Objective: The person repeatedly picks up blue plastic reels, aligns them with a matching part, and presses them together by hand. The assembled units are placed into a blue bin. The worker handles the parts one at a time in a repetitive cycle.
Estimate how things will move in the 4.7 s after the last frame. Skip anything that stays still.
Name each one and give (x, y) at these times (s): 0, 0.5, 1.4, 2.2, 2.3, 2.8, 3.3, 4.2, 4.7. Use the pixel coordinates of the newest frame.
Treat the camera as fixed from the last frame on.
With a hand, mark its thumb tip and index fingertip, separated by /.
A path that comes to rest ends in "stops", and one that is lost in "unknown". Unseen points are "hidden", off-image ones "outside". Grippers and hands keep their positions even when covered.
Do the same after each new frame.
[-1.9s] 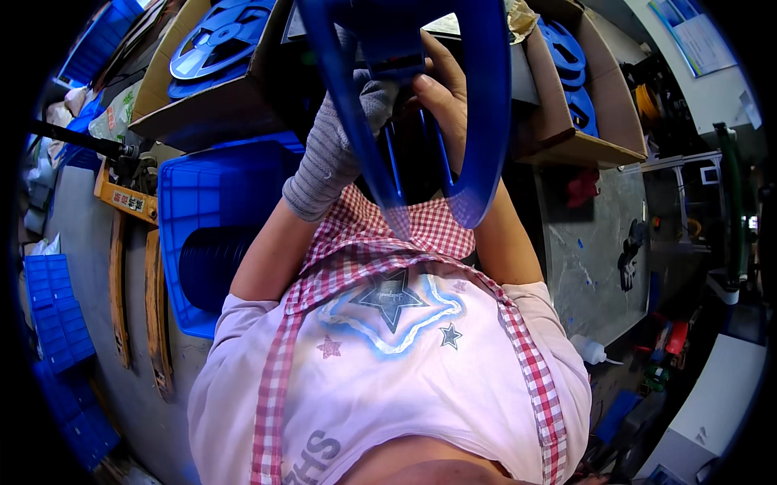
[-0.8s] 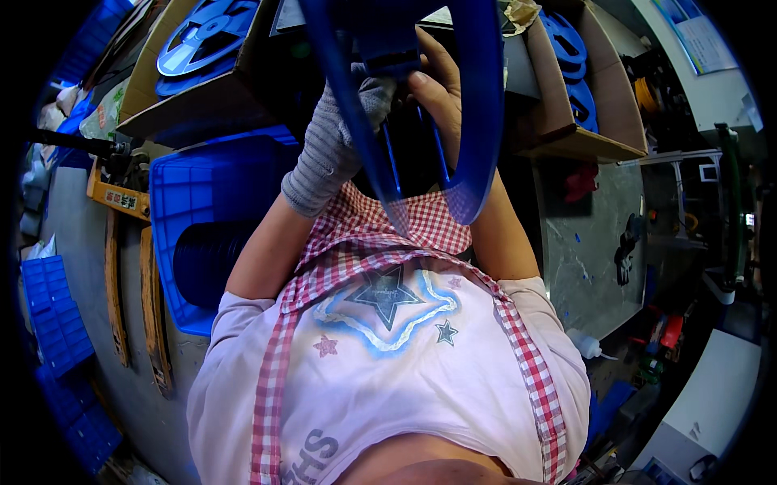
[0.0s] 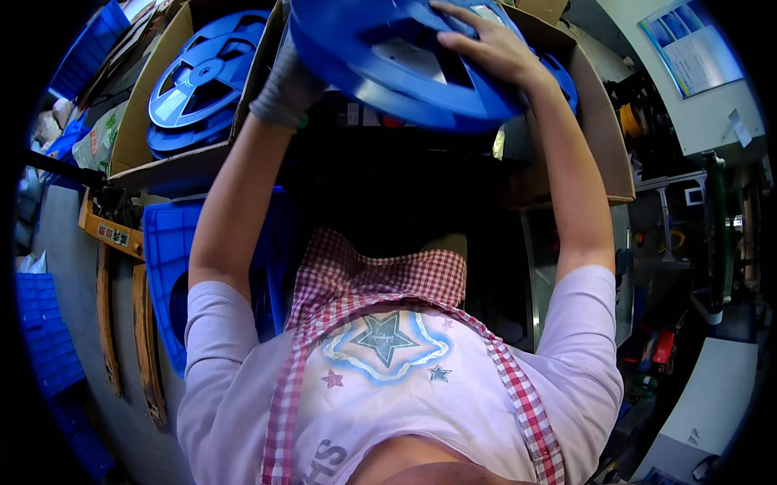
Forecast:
assembled blue plastic reel: (407, 46) (391, 14) (397, 21) (397, 21) (397, 21) (388, 14) (299, 122) (218, 306) (225, 292)
blue reel half with raised hub: hidden hidden (552, 146) (561, 154) (562, 149) (632, 130) (562, 162) (430, 168) (314, 69)
left hand: (315, 44)/(333, 19) (308, 45)/(319, 25) (266, 144)/(256, 105) (332, 90)/(346, 55) (338, 81)/(356, 44) (338, 3)/outside unknown
right hand: (439, 44)/(443, 6) outside (542, 103)/(553, 89) (545, 137)/(555, 132) (533, 134)/(543, 128) (625, 127)/(615, 116) (521, 134)/(492, 116) (434, 177)/(407, 149) (294, 97)/(272, 84)

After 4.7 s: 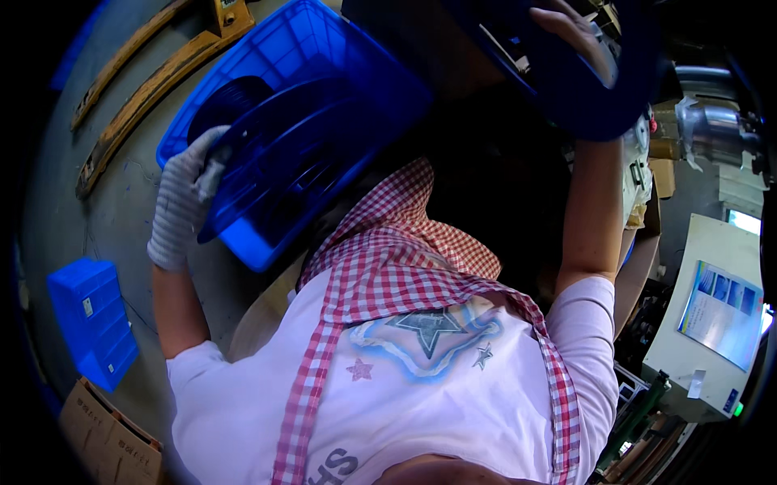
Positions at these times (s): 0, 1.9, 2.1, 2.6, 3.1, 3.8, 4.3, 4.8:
assembled blue plastic reel: (291, 158) (296, 185) (293, 183) (290, 195) (297, 193) (297, 193) hidden hidden
blue reel half with raised hub: (571, 36) (490, 23) (490, 23) (490, 23) (490, 23) (574, 60) (605, 344) (577, 282)
flat blue reel half: outside outside outside outside outside outside outside (600, 274)
left hand: (225, 150)/(231, 130) (270, 180)/(270, 177) (265, 176)/(263, 167) (270, 179)/(265, 170) (262, 183)/(254, 168) outside outside (543, 195)/(622, 254)
right hand: (546, 40)/(538, 10) (312, 206)/(304, 199) (347, 194)/(331, 176) (421, 212)/(417, 198) (459, 166)/(452, 150) (609, 118)/(632, 78) (566, 379)/(582, 341) (598, 330)/(601, 266)

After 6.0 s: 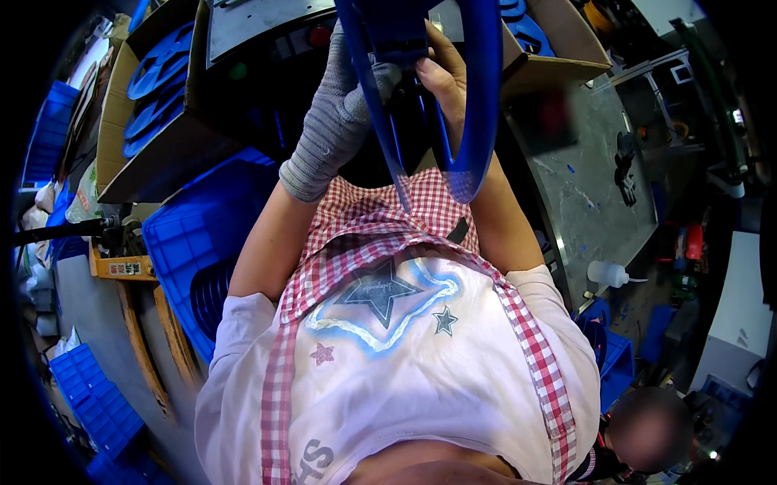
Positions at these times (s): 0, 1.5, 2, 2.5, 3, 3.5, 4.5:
blue reel half with raised hub: (467, 67) (453, 51) (332, 50) outside outside outside outside
flat blue reel half: (374, 79) (367, 69) (211, 81) outside outside outside outside
left hand: (381, 80)/(356, 29) (368, 72)/(340, 23) (355, 80)/(342, 42) outside (224, 19)/(226, 6) (233, 74)/(202, 43) (291, 282)/(260, 277)
right hand: (424, 67)/(422, 25) (398, 60)/(396, 21) (376, 65)/(383, 11) outside outside (415, 23)/outside outside

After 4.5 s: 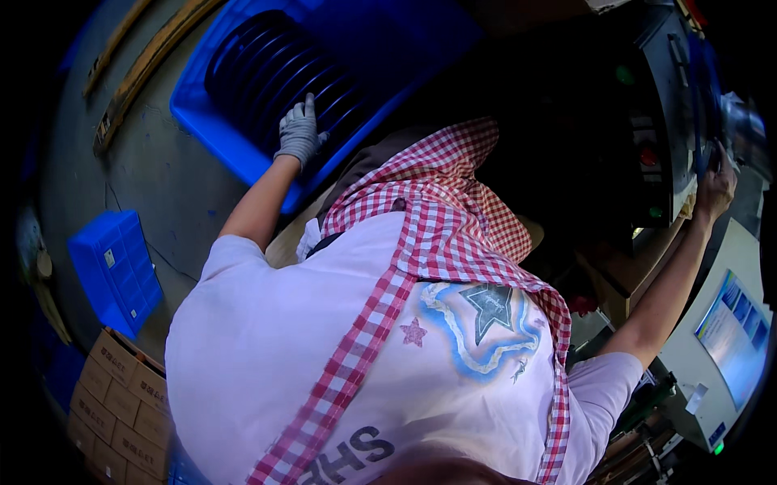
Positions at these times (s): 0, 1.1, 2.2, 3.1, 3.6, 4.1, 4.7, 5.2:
blue reel half with raised hub: (709, 103) (742, 197) hidden hidden hidden hidden hidden hidden
flat blue reel half: (696, 107) (712, 201) hidden hidden hidden hidden hidden hidden
left hand: (324, 132)/(309, 95) (316, 130)/(325, 101) (299, 120)/(295, 103) (360, 103)/(369, 84) (341, 137)/(358, 112) outside outside unknown
right hand: (714, 151)/(718, 139) (720, 304)/(723, 285) (502, 175)/(503, 154) (492, 193)/(495, 176) (503, 203)/(506, 188) (629, 283)/(637, 271) (649, 227)/(663, 224) (645, 276)/(649, 274)

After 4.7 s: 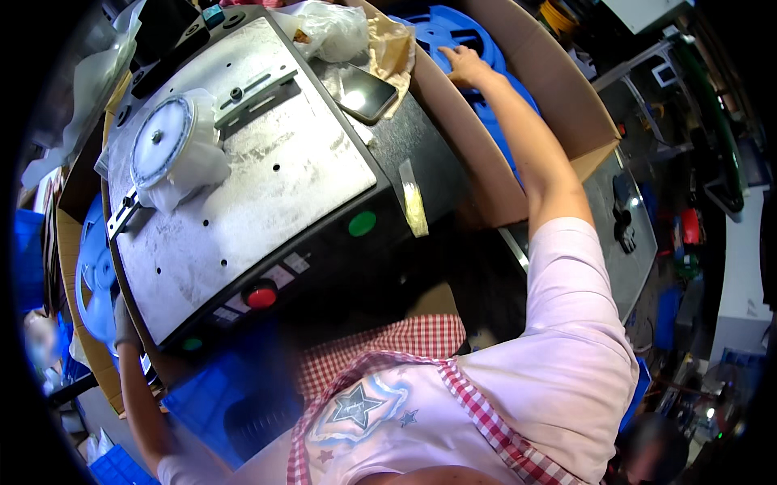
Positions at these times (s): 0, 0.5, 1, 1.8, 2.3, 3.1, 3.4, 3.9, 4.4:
blue reel half with raised hub: (498, 109) (509, 114) (518, 137) (503, 108) (563, 152) (515, 278) (478, 278) (471, 357) (393, 375)
flat blue reel half: (97, 267) (105, 278) (123, 368) (165, 336) (182, 321) (222, 339) (272, 330) (307, 342) (266, 368)
left hand: (124, 292)/(130, 285) (118, 332)/(112, 322) (165, 436)/(149, 426) (209, 414)/(186, 377) (206, 358)/(182, 327) (180, 357)/(174, 344) (264, 343)/(207, 333) (338, 412)/(235, 369) (339, 401)/(298, 371)
right hand: (437, 75)/(436, 48) (496, 106)/(496, 92) (532, 227)/(541, 203) (538, 139)/(523, 87) (567, 245)/(587, 174) (502, 371)/(465, 307) (476, 353)/(446, 301) (387, 431)/(348, 365) (372, 444)/(333, 370)

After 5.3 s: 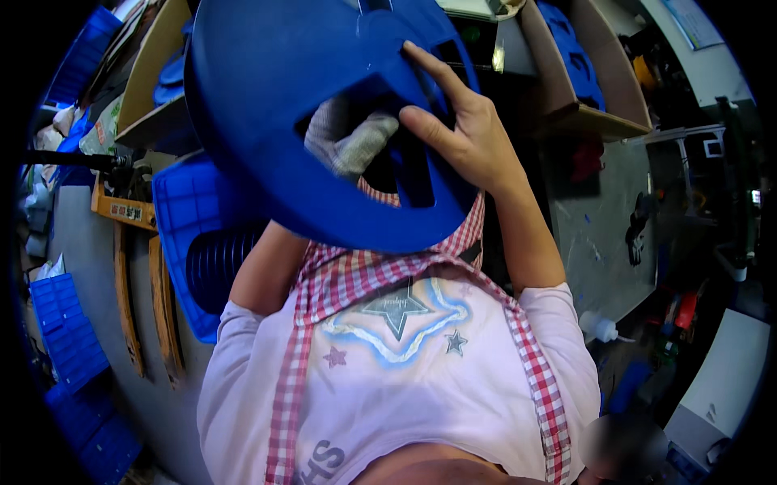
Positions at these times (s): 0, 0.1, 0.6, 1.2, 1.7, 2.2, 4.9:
blue reel half with raised hub: (358, 73) (366, 50) outside outside outside outside hidden
flat blue reel half: (322, 109) (336, 86) outside outside outside outside hidden
blue reel half with raised hub: hidden hidden (573, 64) (573, 64) (573, 64) (563, 69) (648, 84)
left hand: (380, 128)/(371, 83) (356, 92)/(361, 60) outside (280, 52)/(254, 12) (269, 69)/(254, 33) (259, 67)/(255, 34) (135, 77)/(130, 50)
right hand: (399, 123)/(412, 48) (402, 92)/(408, 22) outside (471, 15)/outside (558, 28)/(566, 19) (562, 75)/(573, 61) (653, 142)/(612, 84)

